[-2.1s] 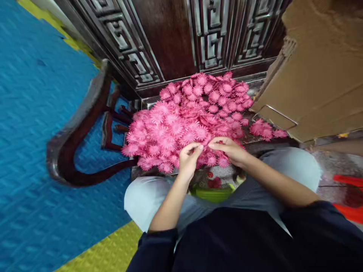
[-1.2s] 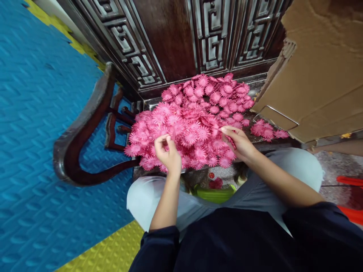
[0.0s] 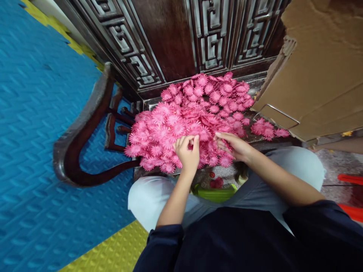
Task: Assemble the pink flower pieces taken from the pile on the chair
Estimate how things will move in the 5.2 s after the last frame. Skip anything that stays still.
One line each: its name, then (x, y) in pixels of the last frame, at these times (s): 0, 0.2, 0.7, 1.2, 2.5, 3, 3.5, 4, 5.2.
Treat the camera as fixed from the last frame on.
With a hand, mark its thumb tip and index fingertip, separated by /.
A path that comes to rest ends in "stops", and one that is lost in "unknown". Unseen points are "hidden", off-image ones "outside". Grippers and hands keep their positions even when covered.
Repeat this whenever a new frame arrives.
stack of pink flower pieces: (210, 138) (208, 140) (212, 144) (208, 142) (210, 143) (210, 146) (210, 144) (217, 130) (210, 144)
left hand: (197, 136)/(197, 140) (200, 131)/(196, 124) (221, 147)/(216, 142) (200, 141)/(201, 137) (207, 144)/(209, 144) (212, 148)/(209, 144) (210, 147)/(208, 147) (178, 137)/(180, 138) (210, 146)/(210, 146)
right hand: (215, 135)/(214, 140) (211, 137)/(210, 144) (213, 136)/(213, 141) (213, 141)/(214, 140) (213, 145)/(212, 144) (212, 148)/(213, 145) (213, 148)/(213, 144) (221, 131)/(222, 133) (211, 148)/(214, 145)

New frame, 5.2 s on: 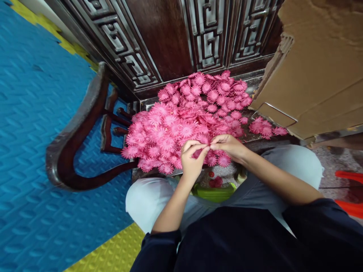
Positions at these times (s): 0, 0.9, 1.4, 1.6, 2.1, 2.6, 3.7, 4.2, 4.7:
stack of pink flower pieces: (208, 144) (207, 135) (206, 141) (207, 143) (206, 144) (203, 138) (207, 143) stops
left hand: (208, 147)/(208, 147) (179, 140)/(180, 141) (204, 144)/(203, 143) (207, 145)/(205, 144) (204, 144)/(204, 146) (177, 135)/(178, 137) (208, 145)/(206, 144) (206, 146)/(205, 145) (203, 144)/(203, 145)
right hand: (209, 149)/(211, 145) (215, 136)/(215, 135) (209, 143)/(209, 142) (208, 147)/(209, 143) (208, 146)/(208, 144) (211, 139)/(212, 139) (210, 146)/(210, 143) (208, 149)/(208, 144) (207, 147)/(206, 144)

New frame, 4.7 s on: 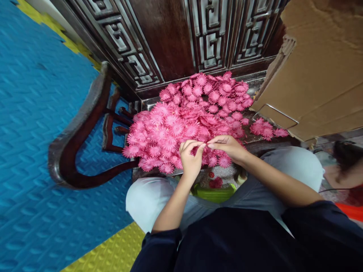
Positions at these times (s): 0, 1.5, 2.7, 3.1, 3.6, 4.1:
left hand: (204, 144)/(204, 146) (185, 135)/(183, 133) (206, 145)/(206, 147) (200, 143)/(200, 147) (179, 127)/(178, 126) (213, 143)/(209, 140)
right hand: (208, 147)/(207, 144) (216, 136)/(216, 134) (210, 149)/(211, 146) (215, 137)/(216, 137) (218, 135)/(218, 132) (214, 141)/(213, 138)

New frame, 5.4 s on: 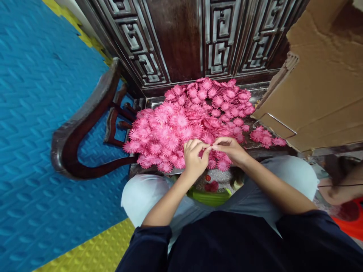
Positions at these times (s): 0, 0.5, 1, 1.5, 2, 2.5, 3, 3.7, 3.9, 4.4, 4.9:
stack of pink flower pieces: (211, 147) (210, 145) (213, 134) (207, 139) (211, 143) (210, 144) (212, 135) (211, 142) stops
left hand: (210, 146)/(209, 150) (207, 143)/(208, 147) (185, 132)/(183, 132) (196, 135)/(193, 133) (213, 145)/(210, 142) (209, 145)/(209, 145) (184, 130)/(182, 130) (212, 145)/(209, 143) (212, 145)/(208, 143) (208, 142)/(207, 143) (204, 144)/(206, 145)
right hand: (213, 148)/(214, 146) (212, 148)/(213, 146) (222, 134)/(223, 134) (217, 138)/(217, 138) (214, 144)/(214, 142) (211, 147)/(212, 144) (221, 136)/(220, 135) (214, 144)/(214, 142) (213, 145)/(213, 143) (213, 146)/(213, 145) (215, 141)/(217, 142)

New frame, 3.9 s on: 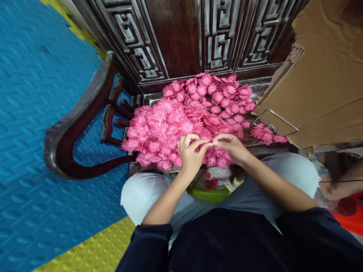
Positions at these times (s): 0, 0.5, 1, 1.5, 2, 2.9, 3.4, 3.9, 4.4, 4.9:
stack of pink flower pieces: (212, 141) (211, 142) (212, 140) (210, 142) (211, 141) (212, 143) (219, 129) (211, 133) (213, 137) (216, 137)
left hand: (212, 143)/(208, 141) (208, 140)/(207, 141) (204, 142)/(206, 143) (206, 141)/(208, 143) (210, 143)/(207, 146) (216, 146)/(209, 150) (190, 126)/(186, 128) (205, 132)/(200, 129) (211, 138)/(210, 137) (215, 140)/(212, 138)
right hand: (213, 143)/(213, 141) (214, 144)/(213, 143) (216, 139)/(217, 140) (213, 143)/(213, 143) (213, 142)/(214, 143) (214, 146)/(215, 144) (227, 128)/(227, 128) (219, 135)/(219, 133) (217, 140)/(216, 136) (217, 140)/(218, 136)

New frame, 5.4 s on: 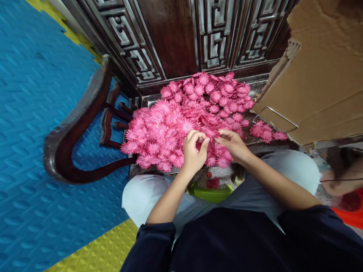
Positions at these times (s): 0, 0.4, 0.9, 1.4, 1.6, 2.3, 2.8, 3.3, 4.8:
stack of pink flower pieces: (212, 139) (216, 126) (216, 129) (216, 132) (216, 132) (214, 135) (219, 124) (213, 129) (214, 126)
left hand: (208, 137)/(207, 141) (183, 124)/(182, 127) (216, 135)/(213, 132) (215, 134)/(214, 133) (213, 133)/(214, 136) (206, 130)/(205, 136) (181, 122)/(182, 127) (194, 125)/(193, 125) (202, 130)/(201, 138)
right hand: (215, 140)/(215, 137) (221, 132)/(222, 132) (220, 134)/(219, 133) (219, 136)/(218, 136) (219, 136)/(218, 136) (218, 139)/(219, 140) (223, 131)/(225, 133) (218, 135)/(219, 137) (220, 131)/(221, 134)

